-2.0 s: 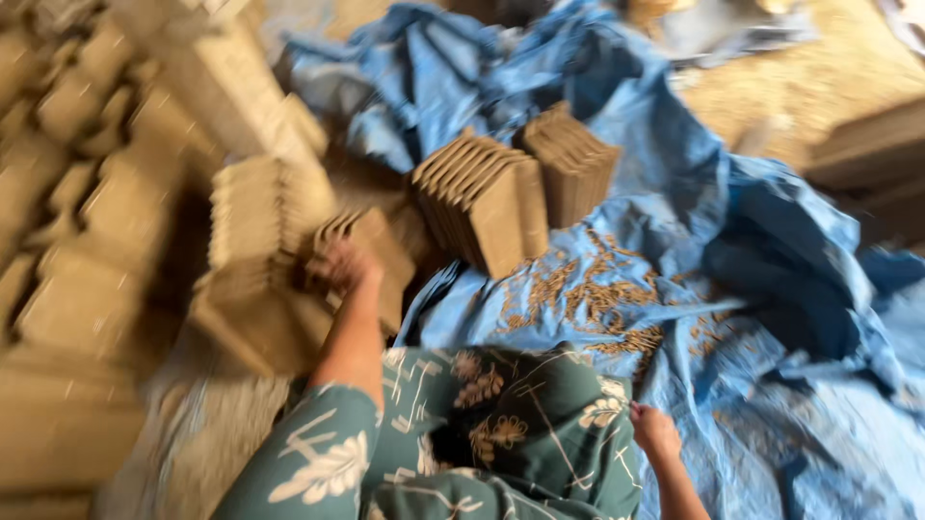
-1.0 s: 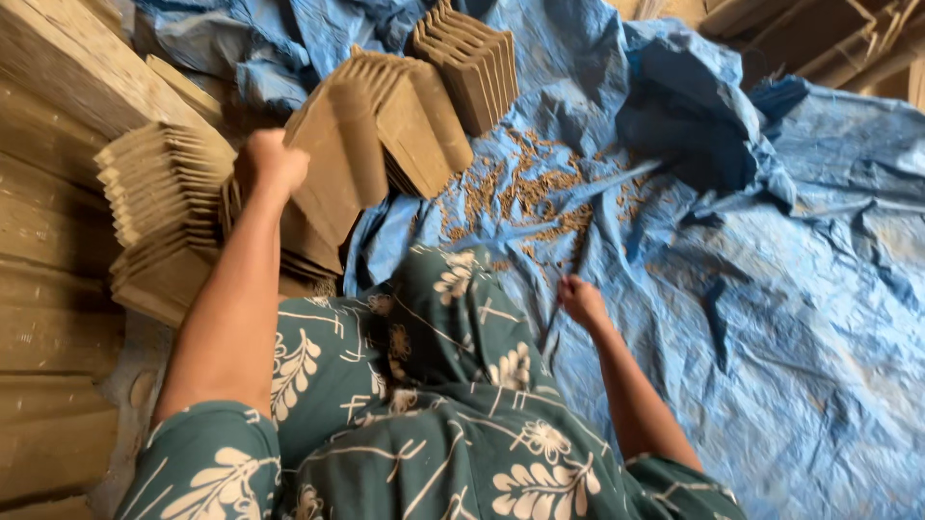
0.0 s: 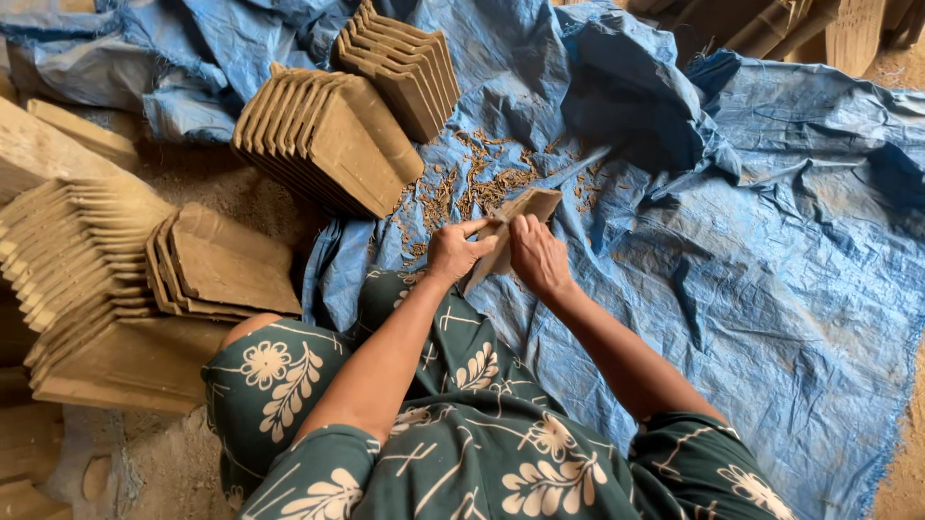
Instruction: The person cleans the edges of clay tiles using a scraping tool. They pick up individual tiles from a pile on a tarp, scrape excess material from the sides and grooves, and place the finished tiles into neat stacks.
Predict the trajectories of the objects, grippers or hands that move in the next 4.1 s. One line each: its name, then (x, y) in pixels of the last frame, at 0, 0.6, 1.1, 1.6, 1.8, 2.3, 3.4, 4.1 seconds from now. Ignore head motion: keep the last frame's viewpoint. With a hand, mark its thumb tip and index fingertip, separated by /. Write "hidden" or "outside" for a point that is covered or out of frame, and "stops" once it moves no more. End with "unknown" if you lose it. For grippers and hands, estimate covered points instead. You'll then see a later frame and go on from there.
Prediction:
brown clay roof tile: (506, 234) (522, 224) (528, 218) (527, 216) (530, 217) (524, 214) (520, 212) (532, 214)
small scraping knife: (509, 225) (529, 200) (544, 186) (563, 177) (556, 179) (555, 176) (533, 195) (585, 185)
left hand: (496, 242)/(488, 221) (526, 207)/(514, 185) (528, 202)/(519, 178) (532, 203)/(520, 179) (534, 203)/(520, 180) (519, 194)/(510, 176) stops
right hand: (513, 235)/(519, 236) (536, 215)/(539, 212) (557, 200)/(555, 197) (577, 197)/(571, 189) (566, 203)/(563, 193) (559, 180)/(547, 188) (526, 204)/(529, 209) (583, 199)/(588, 200)

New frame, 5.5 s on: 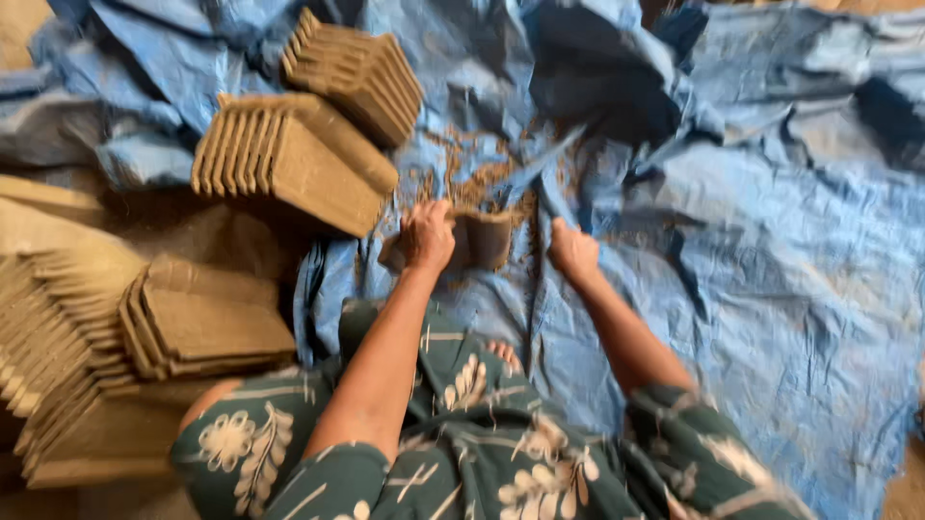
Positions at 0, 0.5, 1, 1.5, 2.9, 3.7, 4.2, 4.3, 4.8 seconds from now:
brown clay roof tile: (462, 238) (473, 247) (458, 227) (466, 229) (477, 267) (516, 231) (520, 230) (520, 232) (534, 226)
small scraping knife: (555, 220) (520, 225) (522, 219) (549, 244) (534, 292) (522, 214) (592, 213) (576, 212) (503, 221)
left hand: (450, 222)/(450, 212) (453, 225)/(460, 219) (420, 206)/(440, 203) (412, 206)/(436, 200) (462, 231)/(447, 226) (479, 249)/(491, 235) (476, 252)/(487, 233) (481, 250)/(491, 231) (488, 253)/(497, 243)
right hand: (557, 238)/(559, 237) (529, 239)/(524, 236) (522, 238)/(525, 238) (553, 254)/(557, 254) (517, 306)/(520, 305) (538, 238)/(532, 230) (591, 217)/(584, 231) (580, 209)/(568, 224) (507, 221)/(497, 243)

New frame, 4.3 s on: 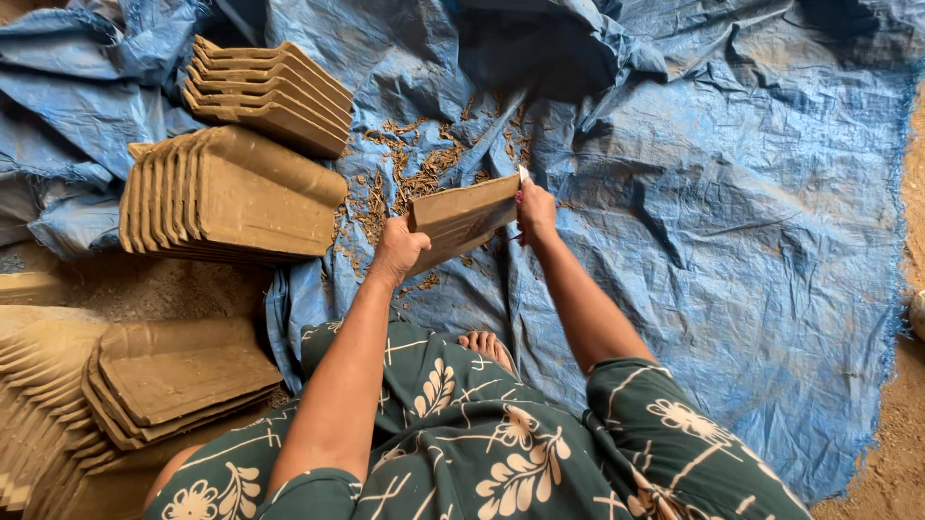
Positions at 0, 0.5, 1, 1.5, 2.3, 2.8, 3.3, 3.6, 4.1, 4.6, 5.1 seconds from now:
brown clay roof tile: (462, 220) (476, 209) (466, 222) (465, 222) (480, 213) (456, 227) (429, 221) (479, 212) (482, 213) (490, 213) (497, 200)
small scraping knife: (522, 182) (438, 215) (459, 209) (525, 195) (413, 236) (542, 205) (522, 204) (507, 203) (490, 187) (519, 152) (595, 149)
left hand: (427, 247)/(434, 224) (434, 248)/(442, 236) (453, 237)/(445, 233) (439, 229)/(432, 224) (444, 231)/(439, 230) (411, 217)/(402, 224) (353, 216)/(342, 210) (453, 231)/(442, 213) (465, 222)/(458, 206) (468, 226)/(461, 209) (474, 226)/(468, 205)
right hand: (524, 179)/(517, 197) (441, 214)/(437, 238) (483, 223)/(478, 223) (541, 208)/(534, 206) (422, 237)/(428, 255) (531, 227)/(544, 212) (437, 190)/(439, 181) (448, 216)/(446, 209) (498, 197)/(507, 198) (529, 156)/(533, 157) (572, 142)/(580, 152)

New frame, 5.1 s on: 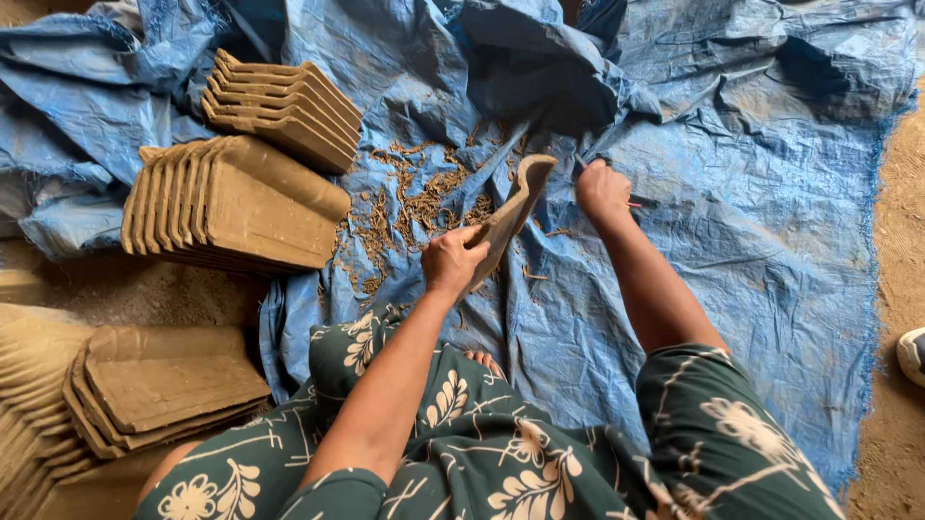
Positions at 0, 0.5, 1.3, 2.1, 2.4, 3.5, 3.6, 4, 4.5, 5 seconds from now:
brown clay roof tile: (506, 221) (490, 221) (493, 222) (472, 237) (461, 181) (356, 130) stops
brown clay roof tile: (173, 377) (173, 377) (173, 377) (173, 377) (173, 377) (173, 377) (173, 377) (182, 371) (190, 312) (428, 224)
small scraping knife: (601, 179) (484, 218) (483, 235) (511, 279) (576, 207) (303, 169) (231, 239) (163, 331) (196, 255) (429, 155)
left hand: (486, 244)/(481, 224) (477, 230)/(469, 201) (484, 236)/(459, 194) (455, 228)/(450, 234) (359, 184)/(359, 184) (167, 370)/(119, 356) (148, 379)/(106, 366) (149, 376)/(160, 371) (125, 328)/(143, 310) (385, 220)/(384, 209)
right hand: (580, 172)/(586, 182) (482, 216)/(495, 232) (488, 233)/(494, 249) (508, 258)/(512, 281) (548, 206)/(557, 225) (247, 158)/(246, 150) (180, 246)/(184, 236) (149, 340)/(144, 339) (213, 257)/(217, 256) (437, 160)/(443, 163)

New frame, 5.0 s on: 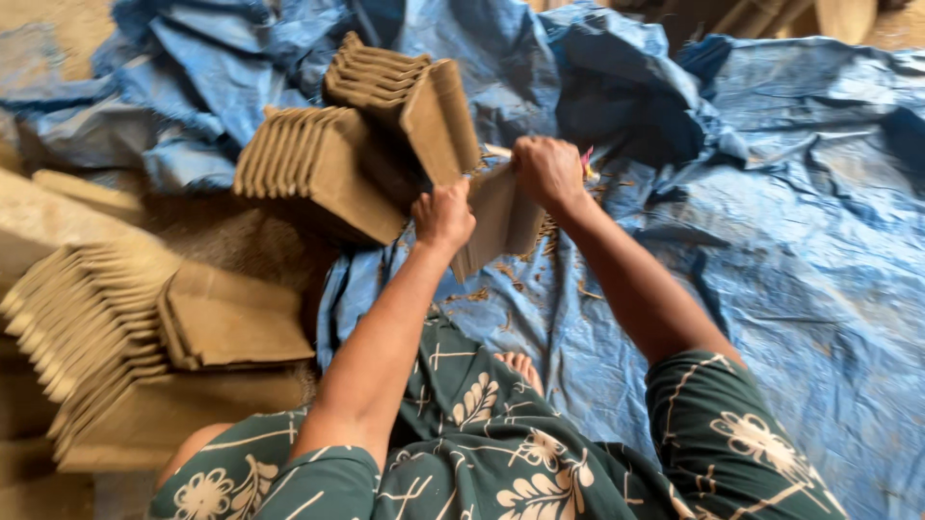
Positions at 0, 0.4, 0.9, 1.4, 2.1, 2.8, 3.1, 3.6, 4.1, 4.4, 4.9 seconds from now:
brown clay roof tile: (500, 217) (536, 222) (554, 228) (561, 221) (564, 229) (559, 226) (557, 225) (568, 221) (564, 227) (552, 222) (509, 253)
small scraping knife: (513, 153) (579, 146) (590, 189) (545, 212) (610, 186) (607, 183) (571, 191) (546, 212) (615, 201) (630, 270) (553, 245)
left hand: (464, 204)/(465, 195) (524, 217)/(515, 186) (539, 222)/(536, 195) (538, 228)/(535, 201) (546, 233)/(540, 205) (542, 224)/(535, 197) (543, 220)/(535, 197) (541, 215)/(535, 194) (535, 214)/(536, 192) (515, 208)/(525, 184) (540, 237)/(534, 222)
right hand: (519, 159)/(524, 163) (576, 169)/(581, 160) (596, 209)/(593, 205) (571, 227)/(569, 223) (612, 200)/(612, 199) (605, 188)/(606, 198) (574, 195)/(563, 220) (548, 228)/(551, 234) (623, 224)/(619, 221) (628, 277)/(628, 280) (557, 264)/(554, 260)

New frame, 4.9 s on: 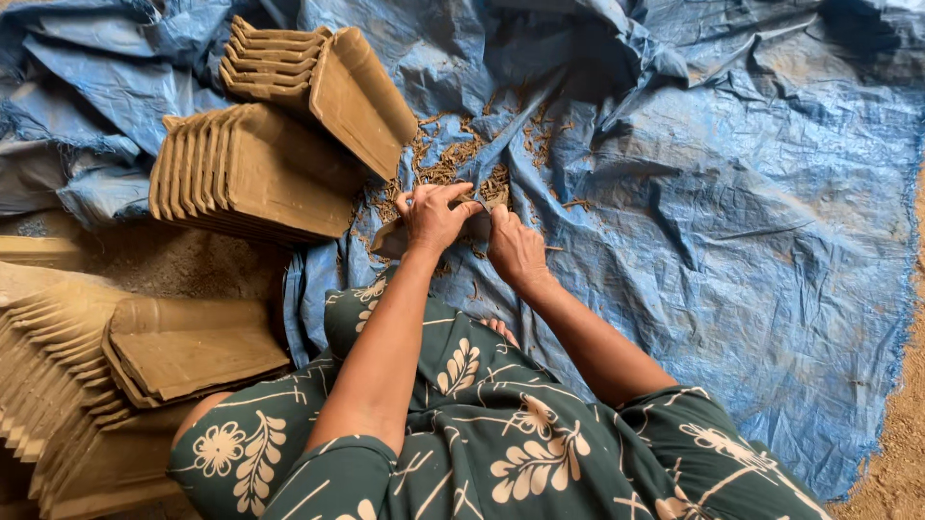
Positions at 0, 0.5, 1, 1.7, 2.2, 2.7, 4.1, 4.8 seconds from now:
small scraping knife: (494, 211) (519, 205) (511, 202) (511, 199) (496, 219) (547, 218) (508, 220) (541, 239)
left hand: (479, 206)/(471, 191) (490, 214)/(474, 210) (490, 214)/(475, 208) (494, 211)/(473, 206) (495, 215)/(474, 212) (488, 228)/(467, 206) (390, 209)/(419, 205) (394, 207)/(421, 205)
right hand: (502, 231)/(499, 227) (532, 225)/(532, 223) (533, 211)/(535, 209) (519, 202)/(519, 225) (500, 223)/(496, 249) (545, 224)/(544, 230) (512, 237)/(518, 236) (546, 253)/(552, 254)

